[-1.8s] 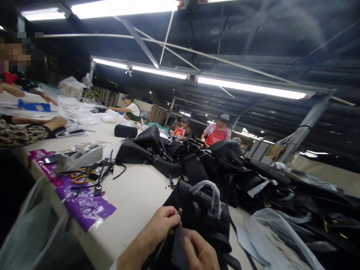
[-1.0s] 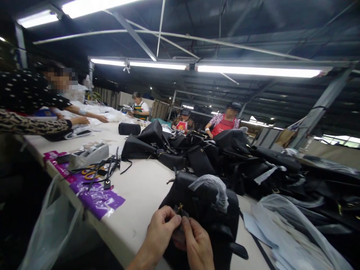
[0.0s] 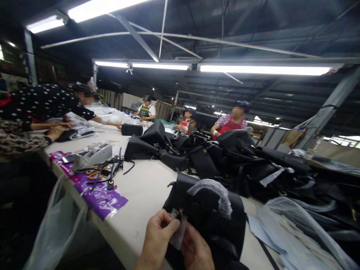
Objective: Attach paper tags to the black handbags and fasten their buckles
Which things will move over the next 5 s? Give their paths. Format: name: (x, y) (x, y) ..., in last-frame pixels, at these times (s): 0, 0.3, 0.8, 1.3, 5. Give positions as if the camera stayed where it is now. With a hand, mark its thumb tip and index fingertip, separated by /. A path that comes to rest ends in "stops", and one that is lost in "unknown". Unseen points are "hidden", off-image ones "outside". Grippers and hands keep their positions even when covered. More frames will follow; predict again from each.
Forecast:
small translucent paper tag: (178, 230) (178, 232) (174, 237) (174, 235) hidden
left hand: (178, 219)/(170, 228) (179, 220)/(170, 224) (179, 228)/(176, 228) (178, 228)/(174, 232) unknown
right hand: (190, 226)/(179, 220) (187, 226)/(181, 220) (182, 227)/(181, 223) (180, 225)/(179, 222) unknown

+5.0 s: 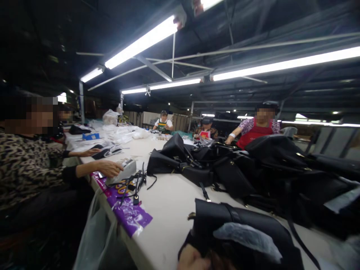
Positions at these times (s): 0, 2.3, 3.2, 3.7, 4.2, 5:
piece of clear tape: hidden hidden hidden hidden (209, 256) (211, 234)

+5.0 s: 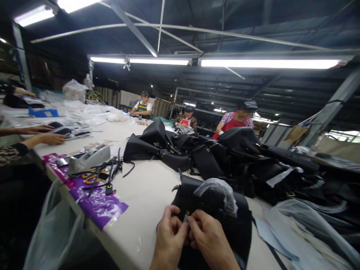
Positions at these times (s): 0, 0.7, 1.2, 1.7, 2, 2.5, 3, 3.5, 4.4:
small translucent paper tag: (186, 224) (187, 227) (186, 227) (187, 227) (187, 228) (188, 231) (185, 232) (187, 249) (188, 241)
black handbag with wrapped handle: (214, 219) (214, 221) (212, 222) (214, 223) (213, 224) (214, 227) (215, 230) (214, 231) (211, 226)
piece of clear tape: (188, 219) (189, 224) (189, 223) (193, 225) (190, 227) hidden hidden hidden hidden
left hand: (191, 221)/(184, 216) (192, 225)/(188, 223) (190, 226)/(188, 223) (192, 226)/(187, 223) (192, 227)/(186, 225) (189, 231)/(188, 230) (188, 231)/(182, 226) (184, 223)/(183, 231) (185, 236)/(191, 226)
right hand: (189, 216)/(190, 229) (192, 223)/(189, 232) (190, 222)/(188, 230) (197, 227)/(194, 232) (193, 229)/(189, 235) (189, 225)/(184, 232) (190, 225)/(186, 230) (188, 226)/(189, 234) (187, 218)/(185, 228)

